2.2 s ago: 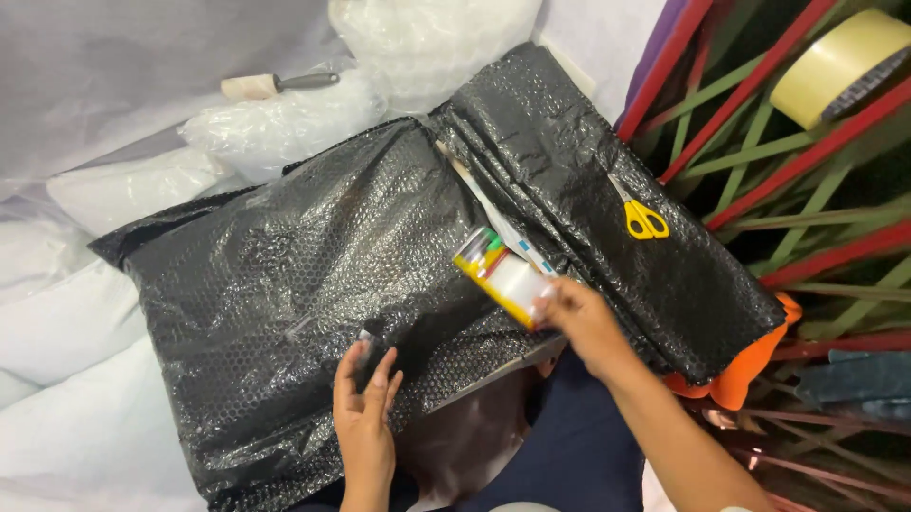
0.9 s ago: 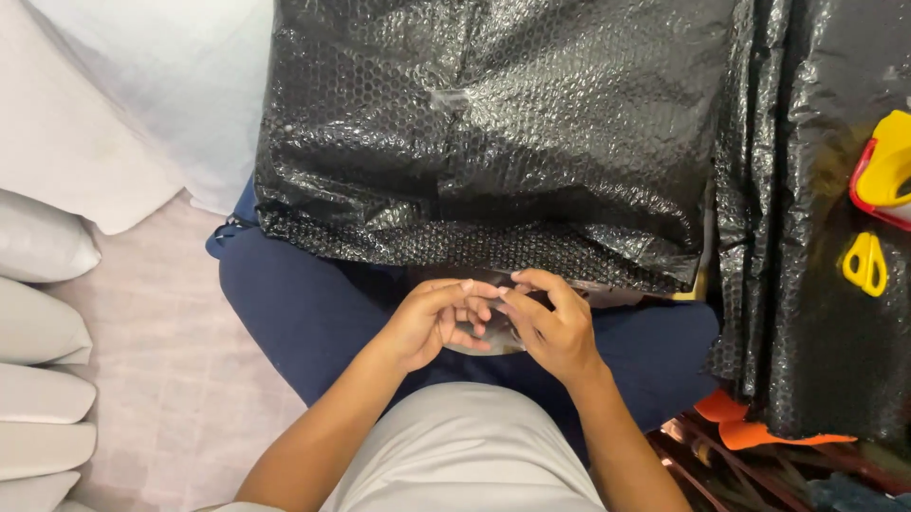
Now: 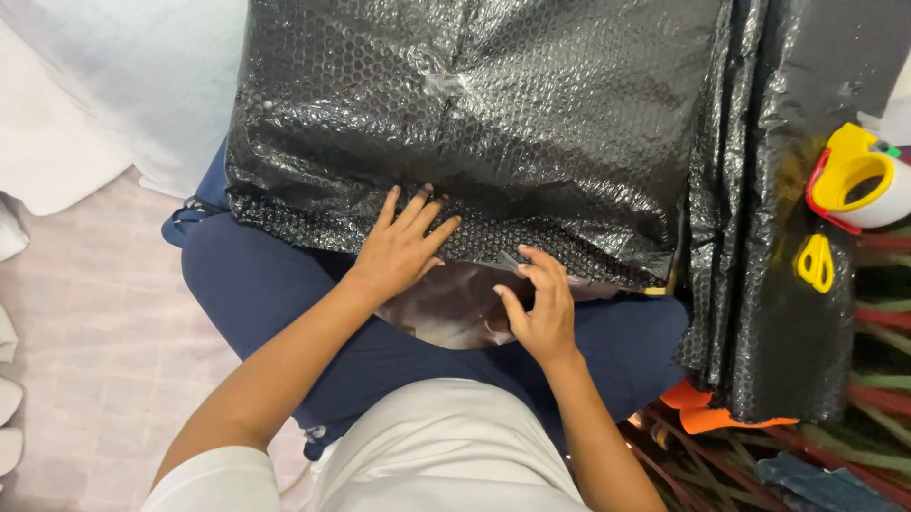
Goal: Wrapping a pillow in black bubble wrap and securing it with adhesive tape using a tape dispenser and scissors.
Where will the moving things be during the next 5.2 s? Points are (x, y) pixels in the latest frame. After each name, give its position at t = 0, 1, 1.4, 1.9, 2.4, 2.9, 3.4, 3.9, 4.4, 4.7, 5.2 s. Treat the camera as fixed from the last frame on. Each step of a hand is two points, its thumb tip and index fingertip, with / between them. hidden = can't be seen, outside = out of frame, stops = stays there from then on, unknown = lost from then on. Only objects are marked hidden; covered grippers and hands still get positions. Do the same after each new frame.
pillow wrapped in black bubble wrap: (463, 107) (449, 76) (453, 73) (456, 68) (467, 49) (460, 48) (462, 47) (463, 43) (454, 50) stops
piece of clear tape: (510, 262) (484, 223) (495, 210) (493, 201) (491, 192) (506, 171) (512, 166) (516, 156) (479, 197) (473, 193) (474, 186)
left hand: (437, 260)/(457, 219) (439, 229)/(459, 212) (437, 210)/(448, 201) (440, 199)/(448, 193) (444, 179)/(451, 175) (453, 180)/(456, 169) (458, 168)/(454, 166) stops
right hand: (499, 283)/(520, 268) (496, 231)/(492, 233) (506, 215)/(506, 219) (496, 218)/(497, 223) (494, 199)/(505, 200) (501, 186)/(516, 179) (501, 183)/(524, 175) (504, 172)/(529, 165) (488, 207)/(491, 208) (490, 199)/(491, 194) (487, 194)/(491, 194)

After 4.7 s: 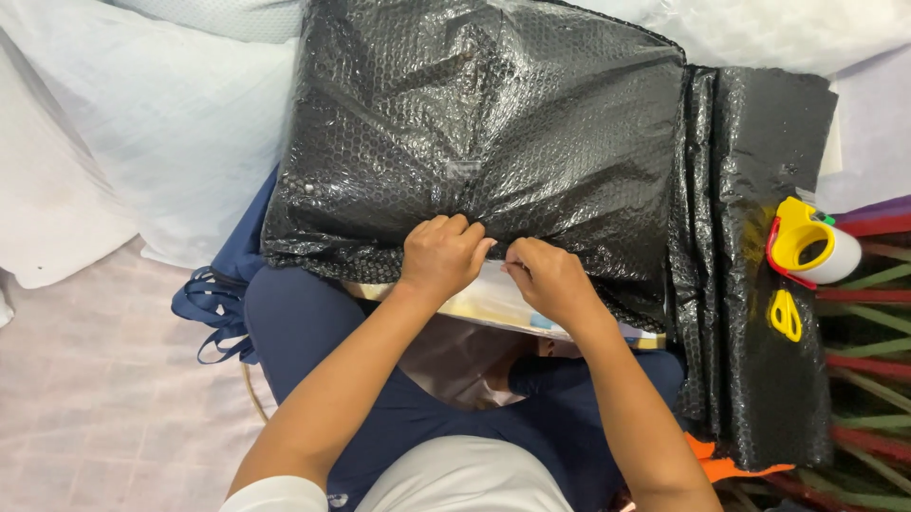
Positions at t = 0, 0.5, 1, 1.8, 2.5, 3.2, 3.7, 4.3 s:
right hand: (511, 268)/(512, 264) (509, 263)/(514, 264) (510, 262)/(515, 262) (506, 244)/(517, 254) (510, 244)/(523, 254) (504, 234)/(516, 249) (503, 232)/(516, 245) (504, 238)/(519, 239)

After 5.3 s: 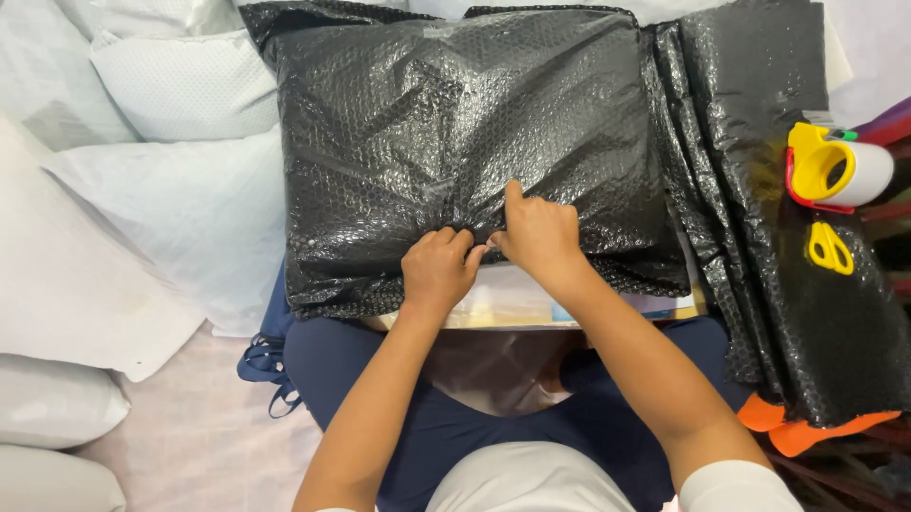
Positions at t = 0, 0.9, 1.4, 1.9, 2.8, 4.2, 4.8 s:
yellow tape dispenser: (836, 168) (836, 168) (836, 168) (836, 168) (836, 168) (614, 253) (562, 339)
pillow wrapped in black bubble wrap: (467, 159) (495, 164) (494, 162) (512, 153) (502, 155) (508, 163) (508, 163)
left hand: (479, 249)/(467, 248) (505, 247)/(471, 251) (502, 245)/(469, 254) (594, 284)/(601, 252) (589, 264)/(568, 268) (629, 254)/(611, 221) (600, 321)/(585, 277)
right hand: (499, 240)/(516, 202) (523, 259)/(536, 241) (657, 274)/(654, 274) (665, 256)/(658, 251) (645, 250)/(650, 244) (632, 305)/(696, 277) (587, 296)/(590, 286)

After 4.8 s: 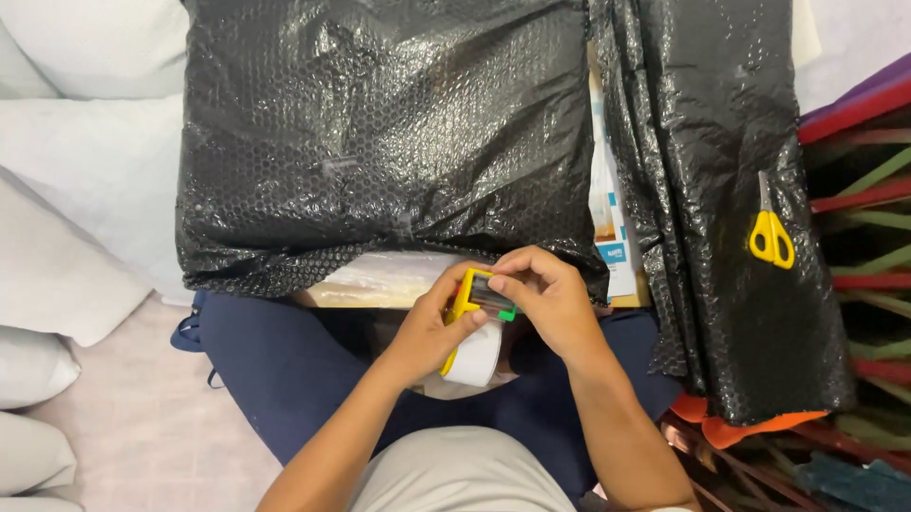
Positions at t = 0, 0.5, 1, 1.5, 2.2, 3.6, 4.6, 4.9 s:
yellow tape dispenser: (477, 324) (476, 320) (475, 323) (465, 335) (443, 322) (469, 309) stops
left hand: (492, 309)/(487, 261) (482, 296)/(483, 260) (482, 303)/(481, 269) (477, 315)/(476, 290) (443, 284)/(451, 273) (454, 267)/(463, 260) (435, 253)/(466, 249) (445, 242)/(477, 248)
right hand: (488, 281)/(494, 271) (493, 274)/(499, 277) (495, 270)/(501, 283) (488, 275)/(490, 282) (531, 273)/(509, 257) (475, 340)/(487, 296) (470, 323)/(488, 280) (467, 315)/(484, 279)

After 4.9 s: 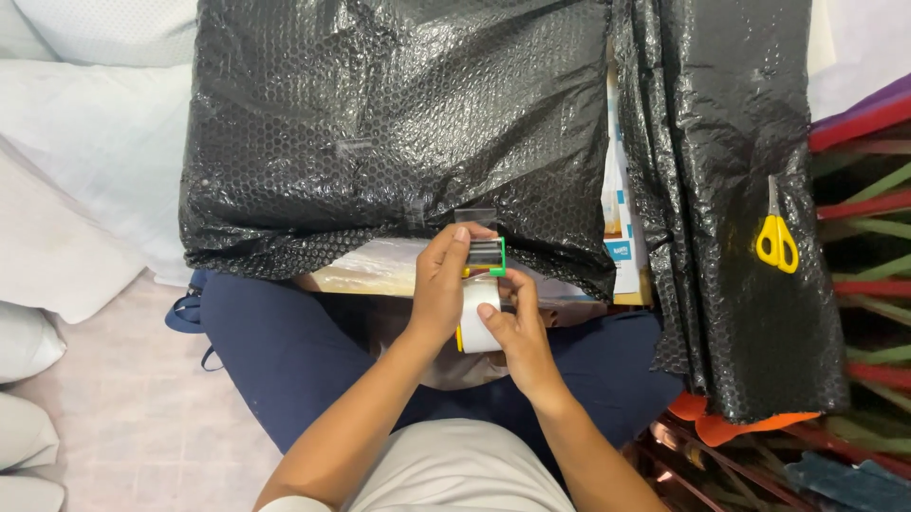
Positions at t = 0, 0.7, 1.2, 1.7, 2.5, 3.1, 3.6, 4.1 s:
yellow tape dispenser: (480, 294) (511, 187) (512, 158) (519, 159) (521, 160) (524, 165) (520, 168) (514, 171)
yellow-handled scissors: (776, 235) (776, 235) (776, 235) (767, 234) (772, 188) (631, 128) (609, 118) (597, 112)
left hand: (463, 229)/(494, 237) (497, 97)/(522, 106) (507, 75)/(526, 75) (516, 67)/(525, 62) (524, 59)/(532, 55) (525, 67)/(556, 65) (530, 73)/(547, 62) (529, 74)/(542, 61)
right hand: (479, 305)/(495, 270) (511, 184)/(532, 163) (565, 198)/(563, 180) (757, 255)/(773, 260) (762, 212)/(787, 209) (634, 160)/(639, 142) (625, 143)/(623, 131) (616, 133)/(610, 125)

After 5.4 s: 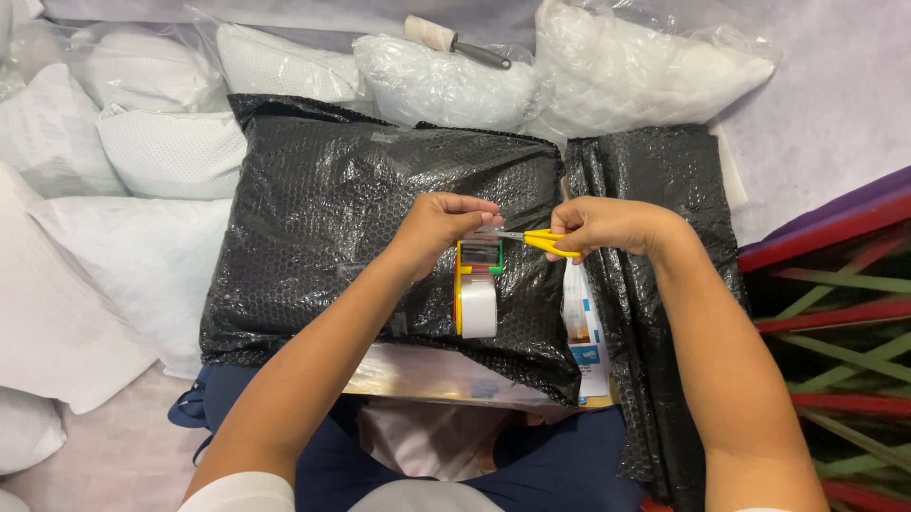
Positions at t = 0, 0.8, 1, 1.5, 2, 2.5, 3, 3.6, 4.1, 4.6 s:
yellow tape dispenser: (478, 292) (476, 291) (476, 292) (475, 292) (476, 292) (475, 291) (483, 275) (483, 275) (499, 278) (705, 261)
yellow-handled scissors: (538, 239) (538, 237) (538, 236) (531, 239) (525, 237) (521, 238) (648, 266) (737, 333) stops
piece of clear tape: hidden hidden hidden hidden hidden (485, 217) (471, 188) (456, 186) (469, 188) (482, 277)
left hand: (491, 220)/(497, 208) (489, 216)/(492, 206) (490, 215)/(493, 203) (488, 213)/(491, 203) (492, 216)/(496, 205) (487, 207)/(492, 195) (460, 179)/(473, 173) (446, 181)/(461, 174) (453, 188)/(472, 178) (479, 258)/(481, 259)
right hand: (553, 250)/(557, 249) (551, 249)/(559, 248) (550, 254)/(558, 248) (543, 256)/(546, 247) (536, 251)/(541, 246) (535, 251)/(546, 245) (651, 287)/(666, 278) (598, 306)/(626, 293) (465, 318)/(494, 299) (675, 270)/(694, 277)

